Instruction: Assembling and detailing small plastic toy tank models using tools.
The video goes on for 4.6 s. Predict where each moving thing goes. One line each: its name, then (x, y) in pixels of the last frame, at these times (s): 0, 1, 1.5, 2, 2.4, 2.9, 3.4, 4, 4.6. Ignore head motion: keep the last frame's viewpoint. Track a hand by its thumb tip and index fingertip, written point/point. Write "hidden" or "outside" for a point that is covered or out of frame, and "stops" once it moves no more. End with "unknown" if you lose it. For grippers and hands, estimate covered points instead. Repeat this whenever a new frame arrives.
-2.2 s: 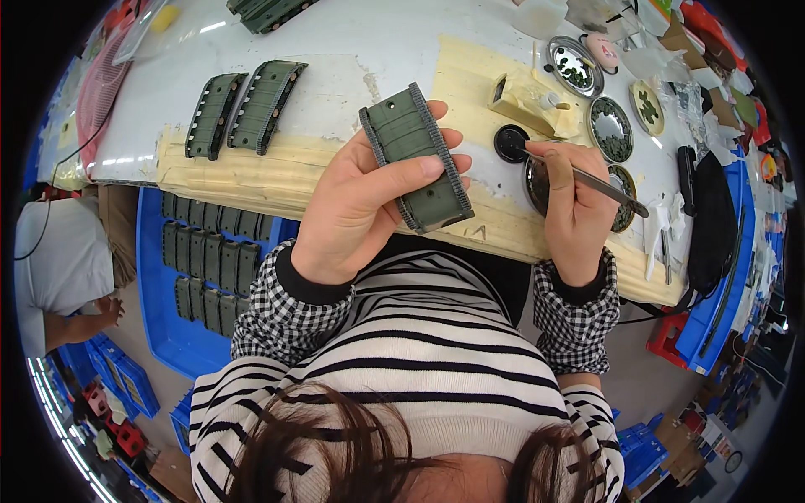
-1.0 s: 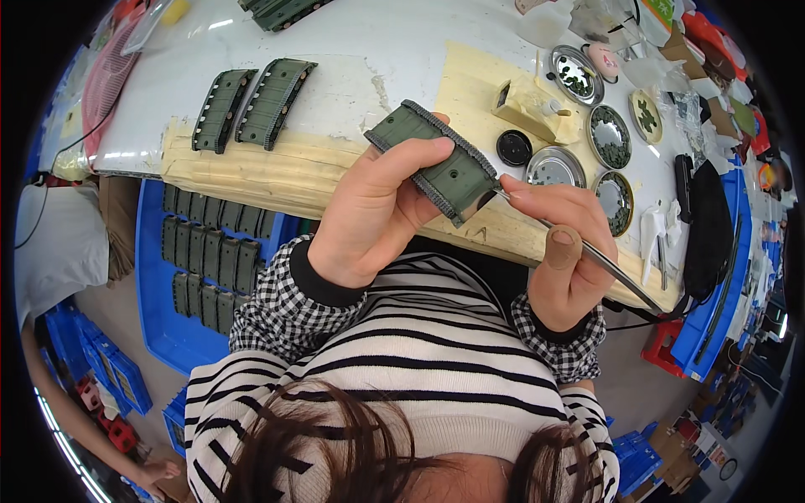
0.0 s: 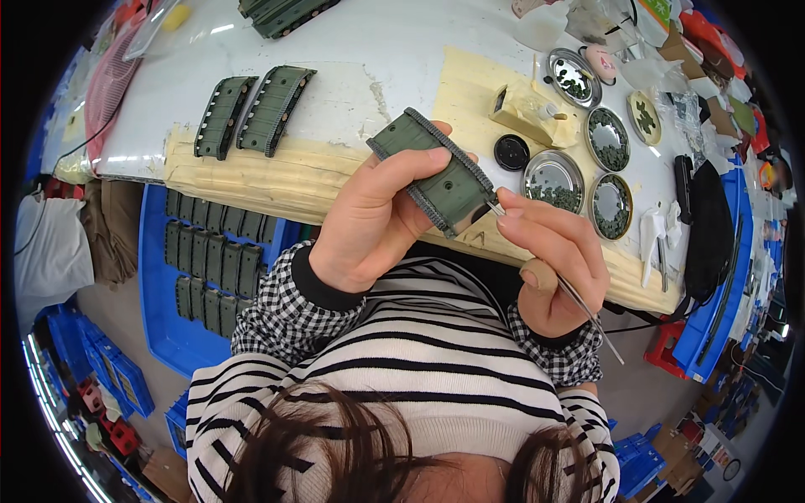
green toy tank hull: (433, 171) (432, 162) (432, 157) (435, 163) (488, 204) (485, 213) (482, 215) (455, 162) (451, 151)
metal tweezers: (558, 279) (559, 285) (634, 257) (597, 206) (591, 270) (549, 297) (544, 297) (586, 188) (604, 247)
right hand: (502, 259)/(505, 217) (502, 266)/(503, 224) (615, 240)/(592, 201) (564, 183)/(561, 176) (532, 244)/(544, 209) (509, 257)/(509, 217) (509, 254)/(503, 216) (548, 163)/(538, 158) (560, 207)/(540, 193)

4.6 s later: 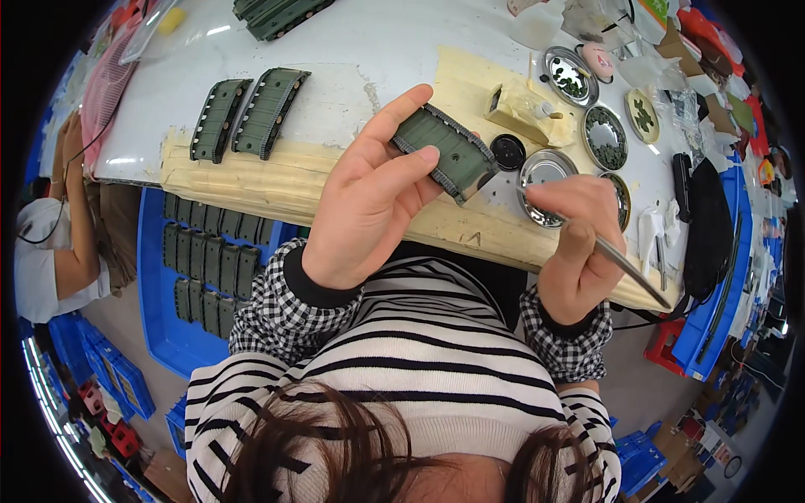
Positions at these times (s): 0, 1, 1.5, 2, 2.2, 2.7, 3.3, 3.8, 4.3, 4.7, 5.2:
green toy tank hull: (447, 152) (457, 157) (459, 159) (461, 159) (461, 159) (443, 94) (444, 103) (453, 109) (467, 141) stops
metal tweezers: (601, 248) (560, 265) (552, 280) (548, 283) (548, 282) (604, 275) (587, 276) (596, 271) (593, 274) (593, 276) (585, 285)
left hand: (429, 146)/(434, 93) (440, 151)/(447, 99) (443, 155)/(452, 96) unknown
right hand: (556, 207)/(537, 194) (508, 233)/(499, 208) (487, 256)/(494, 214) (483, 262)/(495, 217) (483, 263)/(496, 215) (611, 292)/(573, 209) (556, 250)/(556, 192) (573, 253)/(567, 186) (558, 258)/(550, 199) (556, 258)/(551, 201) (533, 253)/(540, 208)

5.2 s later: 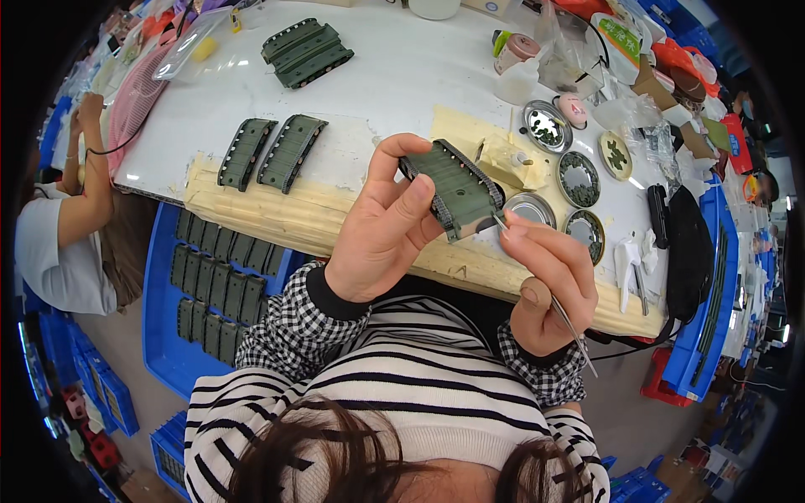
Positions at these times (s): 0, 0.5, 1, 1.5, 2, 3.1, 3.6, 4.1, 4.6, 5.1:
metal tweezers: (550, 294) (574, 281) (539, 236) (529, 235) (568, 293) (555, 292) (549, 299) (543, 305) (567, 290) (525, 237)
left hand: (417, 174)/(427, 140) (407, 163)/(437, 148) (406, 143)/(465, 155) (417, 164)/(471, 173) (413, 178)/(419, 139) (420, 187)/(424, 149) (416, 191)/(423, 152) (418, 191)/(426, 154) (418, 174)/(437, 150) (415, 148)/(470, 170)
right hand: (506, 274)/(506, 233) (556, 281)/(544, 224) (499, 211)/(512, 171) (482, 209)/(502, 167) (508, 282)/(529, 233) (518, 278)/(519, 233) (514, 264)/(510, 237) (496, 286)/(501, 248) (536, 287)/(535, 240) (486, 199)/(499, 166)

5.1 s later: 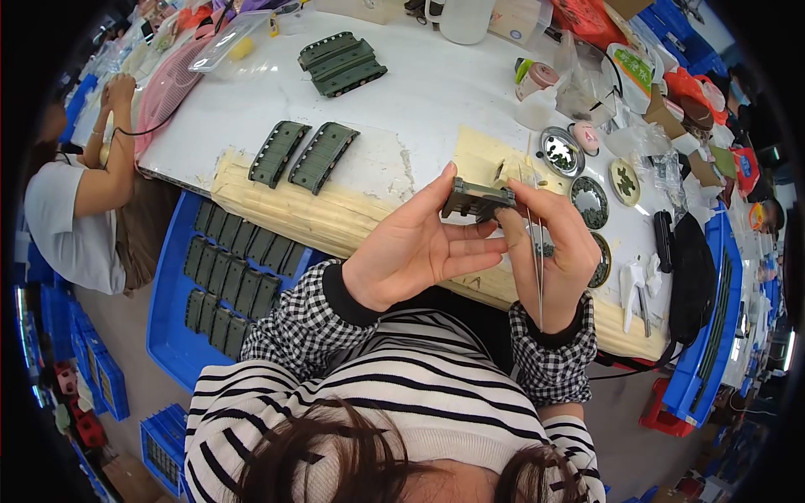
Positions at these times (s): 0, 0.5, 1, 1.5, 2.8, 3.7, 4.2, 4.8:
green toy tank hull: (478, 200) (492, 213) (459, 260) (447, 240) (462, 253) (461, 252) (463, 264) (461, 259)
metal tweezers: (537, 249) (561, 267) (618, 308) (601, 205) (519, 299) (612, 275) (614, 279) (482, 337)
left hand: (442, 162)/(489, 187) (465, 213)/(489, 225) (450, 299)/(476, 248) (449, 237)/(461, 215) (468, 269)/(466, 237) (468, 262)/(471, 232) (472, 271)/(484, 223) (473, 253)/(473, 262)
right hand: (503, 213)/(517, 183) (521, 222)/(537, 197) (600, 239)/(595, 210) (594, 208)/(599, 204) (511, 242)/(513, 220) (607, 257)/(613, 249) (599, 267)/(604, 258) (487, 282)/(485, 253)

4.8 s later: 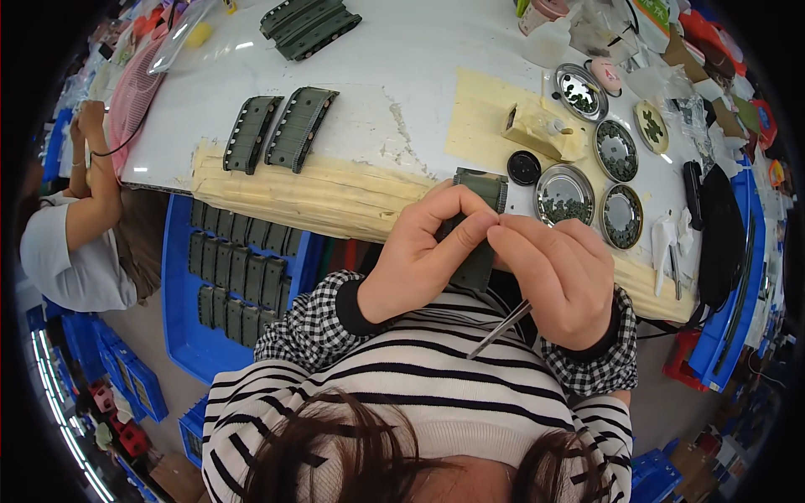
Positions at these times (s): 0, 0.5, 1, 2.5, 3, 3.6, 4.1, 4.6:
green toy tank hull: (475, 229) (481, 223) (481, 236) (487, 230) (470, 220) (471, 243) (472, 240) (467, 199)
metal tweezers: (506, 326) (560, 292) (532, 294) (532, 302) (599, 184) (637, 242) (639, 234) (632, 227)
thin glue applicator needle: hidden hidden hidden hidden (561, 129) (555, 182) (552, 178) (588, 135)
left hand: (489, 221)/(490, 230) (489, 226)/(463, 136) (479, 242)/(501, 175) (486, 242)/(507, 178) (472, 187)/(486, 155) (459, 191)/(508, 181) (461, 194)/(506, 179) (473, 211)/(486, 150)
right hand: (509, 257)/(505, 226) (530, 227)/(539, 207) (515, 223)/(519, 197) (520, 227)/(519, 195) (575, 143)/(582, 121) (587, 176)/(570, 163) (591, 170)/(576, 158) (608, 137)/(610, 137)

